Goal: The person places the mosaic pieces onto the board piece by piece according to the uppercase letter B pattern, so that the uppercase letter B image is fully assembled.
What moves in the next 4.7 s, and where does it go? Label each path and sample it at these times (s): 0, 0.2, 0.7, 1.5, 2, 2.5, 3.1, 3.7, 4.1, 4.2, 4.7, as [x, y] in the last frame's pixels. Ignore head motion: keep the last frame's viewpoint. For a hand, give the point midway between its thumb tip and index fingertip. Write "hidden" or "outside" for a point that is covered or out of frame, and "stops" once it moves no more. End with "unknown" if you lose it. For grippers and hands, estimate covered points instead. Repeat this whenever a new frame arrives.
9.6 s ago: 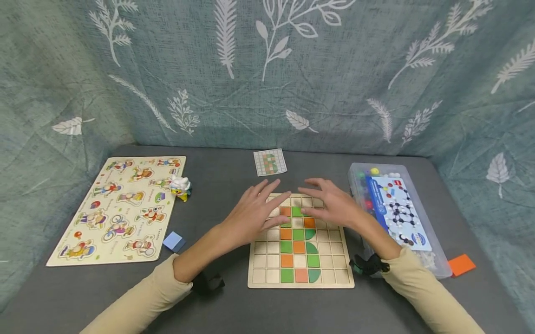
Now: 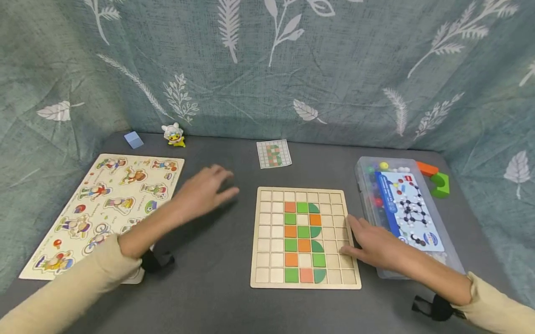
wooden grid board: [304, 238] [304, 237] [307, 235] [251, 218] [331, 227] [296, 239] [303, 241] [301, 241] [284, 234] stops
light green square tile: hidden hidden hidden hidden [191, 309] [191, 309] [191, 309] [196, 309] [192, 255] [191, 262] [191, 262]
left hand: [228, 190] [243, 231] [250, 243] [207, 190] [169, 279] [148, 211] [217, 240] [211, 308] [209, 255] [209, 230] [215, 207]
right hand: [329, 233] [327, 230] [335, 214] [233, 173] [336, 185] [326, 205] [314, 250] [306, 260] [291, 253] stops

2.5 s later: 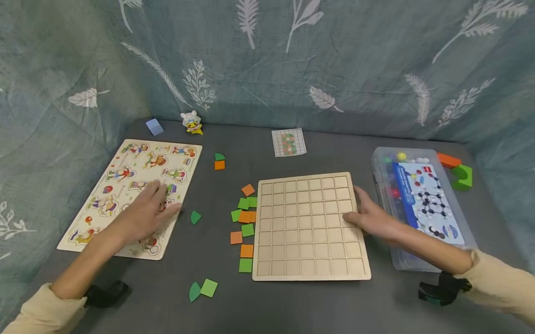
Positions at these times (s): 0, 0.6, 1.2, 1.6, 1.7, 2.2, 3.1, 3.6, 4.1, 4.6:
wooden grid board: [308, 227] [316, 229] [314, 229] [297, 222] [295, 222] [296, 222] [302, 227] stops
light green square tile: [209, 288] [209, 288] [213, 287] [209, 238] [208, 244] stops
light green square tile: [247, 230] [247, 230] [247, 230] [247, 230] [247, 230] [247, 230] [246, 228] [236, 232] stops
salmon square tile: [236, 238] [236, 238] [236, 238] [236, 238] [236, 238] [236, 238] [229, 240] [226, 241] [218, 231] [218, 231]
left hand: [169, 196] [232, 225] [227, 287] [225, 239] [225, 215] [230, 194] [240, 248] [224, 262] [217, 217] unknown
right hand: [340, 195] [326, 238] [319, 247] [304, 240] [302, 240] [304, 240] [309, 246] stops

